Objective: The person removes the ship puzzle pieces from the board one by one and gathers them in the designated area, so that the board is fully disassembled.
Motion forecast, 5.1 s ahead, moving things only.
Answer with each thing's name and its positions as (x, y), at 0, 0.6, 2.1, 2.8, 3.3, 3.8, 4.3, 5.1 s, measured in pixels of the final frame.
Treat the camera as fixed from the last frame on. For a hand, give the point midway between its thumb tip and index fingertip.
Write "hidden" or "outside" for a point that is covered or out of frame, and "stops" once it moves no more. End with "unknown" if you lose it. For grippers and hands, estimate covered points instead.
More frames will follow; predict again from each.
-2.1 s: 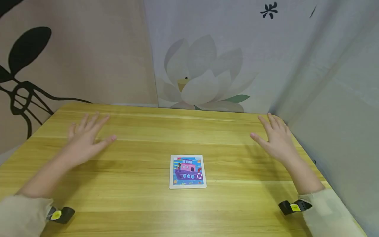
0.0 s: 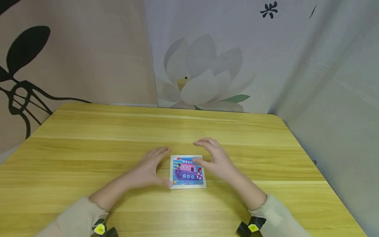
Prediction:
striped corner puzzle piece: (178, 162) (178, 162) (177, 161) (178, 161) (178, 161) (185, 155) (200, 152) (214, 154)
right hand: (189, 152) (177, 160) (173, 163) (174, 161) (176, 158) (182, 154) (197, 151) (211, 152)

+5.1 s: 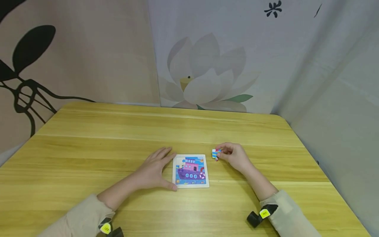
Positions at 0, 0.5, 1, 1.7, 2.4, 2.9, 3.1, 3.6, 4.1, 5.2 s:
right hand: (213, 152) (212, 154) (212, 152) (198, 156) (184, 160) (183, 161) (183, 161) (183, 162) (184, 159) (185, 158)

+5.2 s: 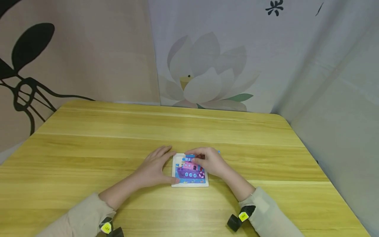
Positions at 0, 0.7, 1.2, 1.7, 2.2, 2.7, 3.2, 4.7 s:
puzzle piece with cabin windows: (189, 159) (189, 159) (189, 158) (199, 152) (218, 150) (229, 151) stops
right hand: (185, 157) (185, 156) (186, 156) (196, 149) (215, 148) (226, 149) (227, 151) (212, 151)

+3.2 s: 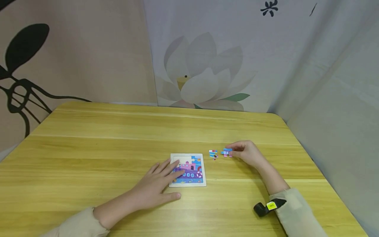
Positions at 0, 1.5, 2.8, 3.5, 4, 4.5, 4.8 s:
right hand: (224, 150) (209, 151) (190, 163) (190, 164) (191, 161) stops

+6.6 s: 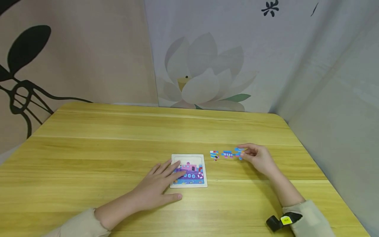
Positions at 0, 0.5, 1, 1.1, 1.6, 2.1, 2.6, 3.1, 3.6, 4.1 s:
right hand: (235, 151) (237, 152) (237, 154) (237, 153) (237, 153) (237, 151) (229, 150) (203, 158) (185, 162) (179, 167)

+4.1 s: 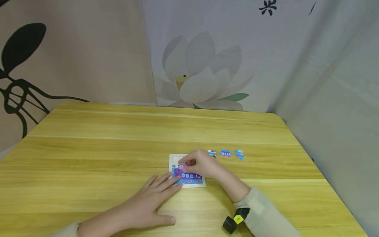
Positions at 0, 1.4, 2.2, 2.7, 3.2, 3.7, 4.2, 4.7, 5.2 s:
purple ship bow puzzle piece: (177, 170) (178, 169) (187, 164) (202, 164) (213, 167) (215, 167) (215, 167) (214, 167) hidden
right hand: (177, 166) (179, 166) (187, 160) (201, 161) (211, 164) (213, 165) (213, 164) (209, 162) (193, 165)

